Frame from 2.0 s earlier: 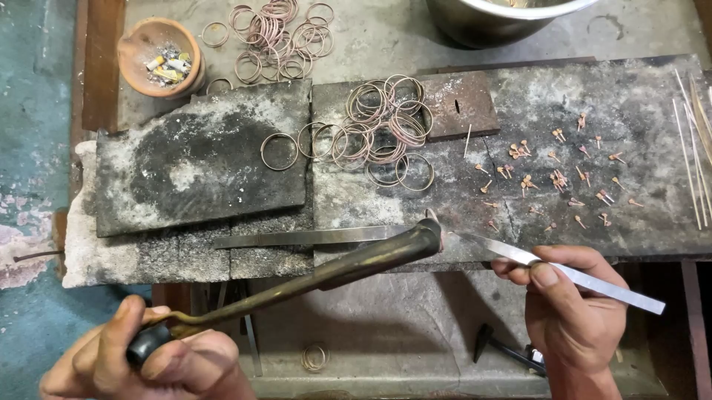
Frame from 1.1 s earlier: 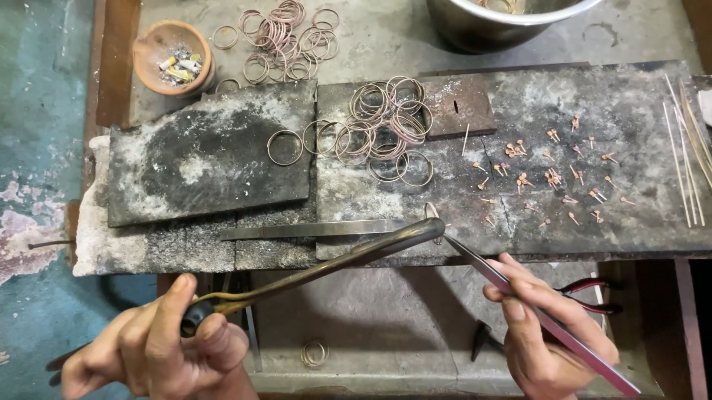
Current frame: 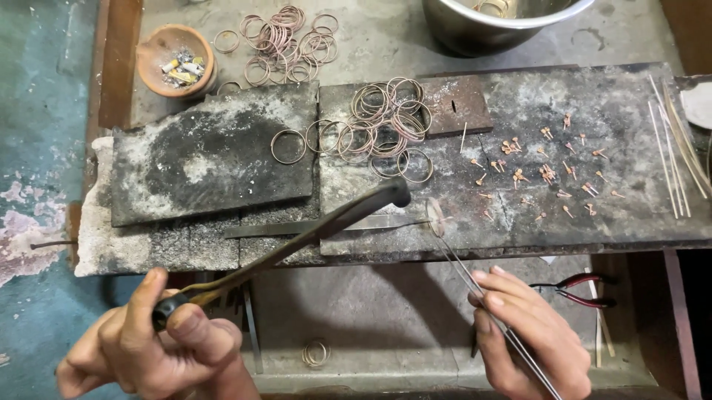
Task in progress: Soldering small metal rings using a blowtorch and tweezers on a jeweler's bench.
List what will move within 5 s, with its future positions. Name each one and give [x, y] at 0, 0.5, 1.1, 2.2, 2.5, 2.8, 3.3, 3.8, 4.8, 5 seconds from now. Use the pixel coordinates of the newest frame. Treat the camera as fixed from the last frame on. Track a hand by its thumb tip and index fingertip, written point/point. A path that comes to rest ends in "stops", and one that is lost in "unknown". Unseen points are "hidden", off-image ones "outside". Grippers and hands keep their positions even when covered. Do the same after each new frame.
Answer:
brass blowtorch with black nozzle: [284, 251] [316, 258] [303, 273] [311, 281] [269, 244] [217, 223] [199, 204] [193, 204] [219, 197] [282, 143]
long steel tweezers: [503, 328] [501, 321] [496, 315] [504, 312] [538, 305] [546, 264] [560, 249] outside [573, 214] [608, 222]
thin copper ring: [416, 166] [416, 166] [416, 166] [416, 166] [416, 166] [416, 166] [416, 166] [416, 166] [430, 179] [449, 204]
left hand: [175, 316]/[158, 275] [209, 304]/[192, 268] [182, 340]/[157, 291] [185, 337]/[168, 288] [153, 324]/[131, 282] [130, 330]/[94, 288] [123, 304]/[109, 273] [113, 312]/[97, 276] [121, 299]/[70, 286] [235, 250]/[194, 231]
right hand: [479, 311]/[486, 298] [485, 315]/[496, 298] [484, 312]/[490, 298] [493, 315]/[501, 295] [515, 285]/[521, 269] [523, 245]/[511, 238] [525, 236]/[524, 219] outside [512, 202]/[519, 186] [555, 204]/[556, 220]

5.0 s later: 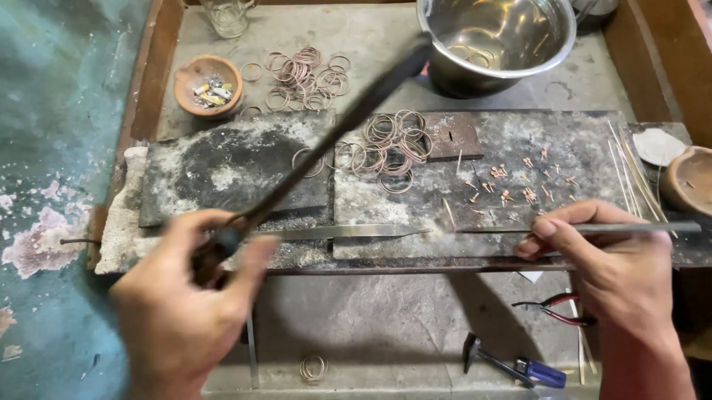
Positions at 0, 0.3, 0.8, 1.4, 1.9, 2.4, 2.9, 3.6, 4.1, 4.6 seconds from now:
brass blowtorch with black nozzle: [317, 153] [425, 145] [426, 151] [406, 138] [310, 203] [294, 222] [328, 262] [337, 268] stops
long steel tweezers: [578, 229] [562, 215] [541, 214] [555, 280] [574, 206] [569, 180] [534, 283] [540, 266] stops
thin copper ring: [448, 216] [444, 223] [433, 227] [441, 220] stops
left hand: [272, 240]/[236, 223] [365, 243]/[348, 216] [363, 239]/[354, 216] [354, 233]/[319, 223] [237, 272]/[216, 248] [215, 272]/[195, 258] [230, 307]/[202, 267] [236, 321]/[200, 269] [233, 319]/[193, 268] [232, 317]/[203, 266]
right hand: [536, 215]/[538, 228] [531, 214]/[533, 224] [519, 211]/[520, 223] [546, 281]/[545, 262] [539, 190]/[540, 182] [537, 172]/[540, 164] [512, 272]/[518, 266] [524, 274]/[538, 259] stops

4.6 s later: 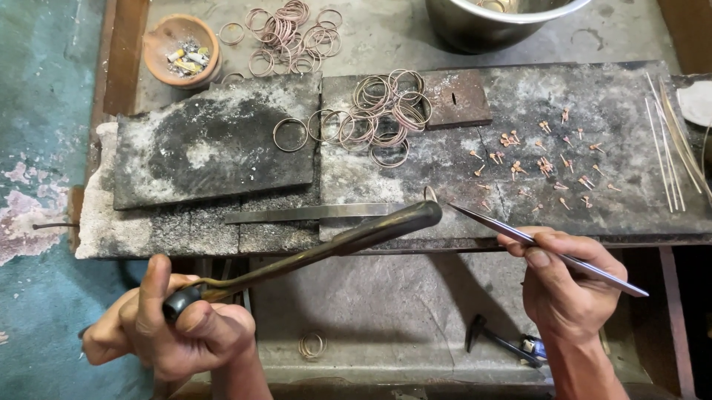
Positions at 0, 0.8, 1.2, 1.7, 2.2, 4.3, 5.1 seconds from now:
brass blowtorch with black nozzle: [309, 257] [310, 256] [276, 225] [284, 217] [279, 215] hidden hidden
long steel tweezers: [547, 249] [545, 249] [571, 237] [572, 166] [610, 257] [592, 260] [590, 244]
left hand: [185, 318]/[159, 258] [187, 316]/[159, 257] [165, 299]/[146, 251] [175, 285]/[158, 238] [166, 287]/[148, 241] unknown
right hand: [531, 260]/[546, 242] [529, 260]/[542, 242] [548, 229]/[559, 217] [531, 153]/[539, 144] [580, 238]/[595, 230] [559, 245]/[570, 237] [558, 229]/[572, 223]

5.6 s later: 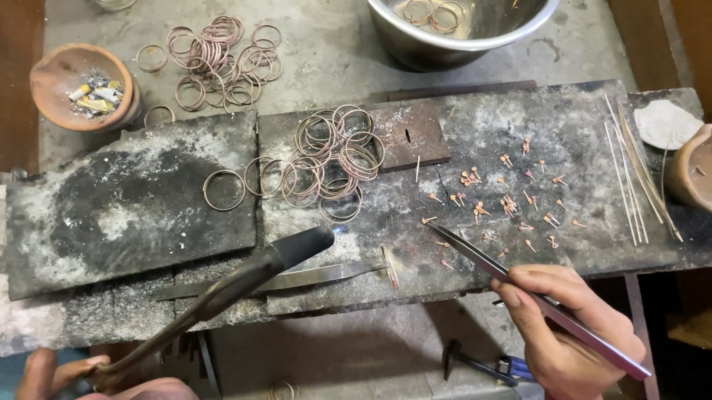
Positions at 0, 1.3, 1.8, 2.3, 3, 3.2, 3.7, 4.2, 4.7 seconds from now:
brass blowtorch with black nozzle: [200, 311] hidden [200, 311] [200, 313] [197, 318] [194, 322] [193, 330] stops
long steel tweezers: [540, 300] [566, 295] [573, 300] [558, 319] [532, 331] [549, 327] [530, 314] [508, 318] [503, 311]
small copper stud pin: [454, 200] [455, 202] [421, 250] stops
right hand: [506, 285]/[516, 278] [538, 274]/[548, 274] [545, 274]/[556, 267] [526, 313]/[532, 306] [510, 323]/[510, 315] [517, 320]/[518, 316] [491, 312]/[495, 302] [500, 312]/[495, 297] [496, 303]/[495, 289]

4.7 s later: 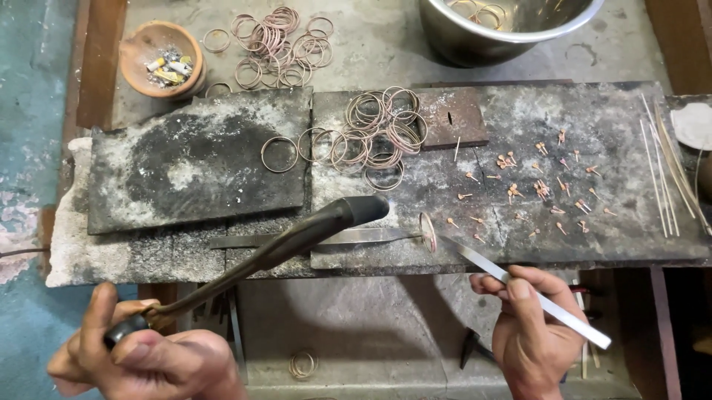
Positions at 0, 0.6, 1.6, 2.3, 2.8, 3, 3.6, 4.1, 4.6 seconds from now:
brass blowtorch with black nozzle: [247, 268] [296, 283] [303, 286] [295, 288] [300, 295] [300, 296] [305, 298] [292, 292] [297, 296]
long steel tweezers: [525, 291] [551, 299] [535, 299] [534, 303] [525, 301] [526, 301] [525, 298] stops
left hand: [123, 344]/[98, 286] [165, 349]/[148, 287] [175, 355]/[154, 292] [164, 362]/[141, 298] [168, 362]/[144, 303] [169, 360]/[145, 301] [170, 358]/[149, 300] [163, 361]/[138, 302] [164, 362]/[140, 304]
right hand: [519, 283]/[518, 271] [535, 296]/[538, 277] [515, 290]/[525, 281] [514, 297]/[526, 289] [505, 296]/[519, 285] [504, 296]/[517, 283] [506, 293]/[516, 282] [508, 292]/[518, 283] [502, 291]/[513, 281]

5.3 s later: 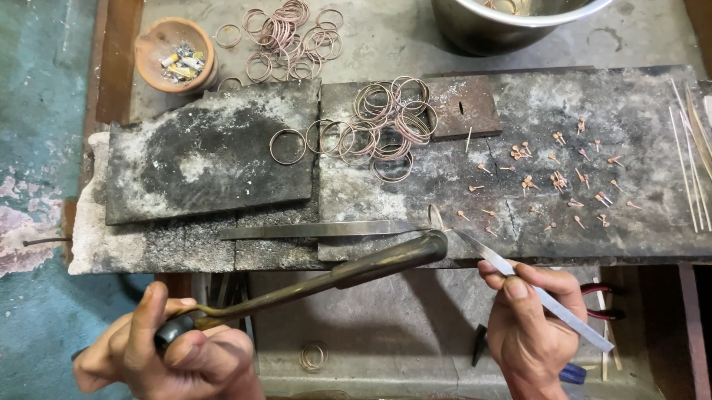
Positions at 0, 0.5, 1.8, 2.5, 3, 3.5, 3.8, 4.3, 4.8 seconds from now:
brass blowtorch with black nozzle: [306, 287] [307, 286] [306, 291] [307, 292] [308, 294] [296, 290] [270, 278] [265, 269] [232, 112]
long steel tweezers: [534, 289] [534, 290] [533, 290] [533, 290] [533, 289] [534, 289] [534, 289] [541, 293] [555, 301]
left hand: [174, 343]/[154, 287] [174, 344]/[155, 285] [174, 349]/[152, 292] [177, 352]/[153, 295] [178, 355]/[154, 298] [171, 362]/[135, 306] [150, 366]/[112, 309] [143, 359]/[95, 309] [201, 245]/[161, 222]
right hand: [515, 284]/[526, 275] [515, 285]/[526, 276] [514, 285]/[525, 274] [514, 285]/[525, 274] [514, 284]/[526, 275] [515, 286]/[526, 277] [515, 286]/[526, 277] [532, 287]/[532, 270] [501, 274]/[519, 261]

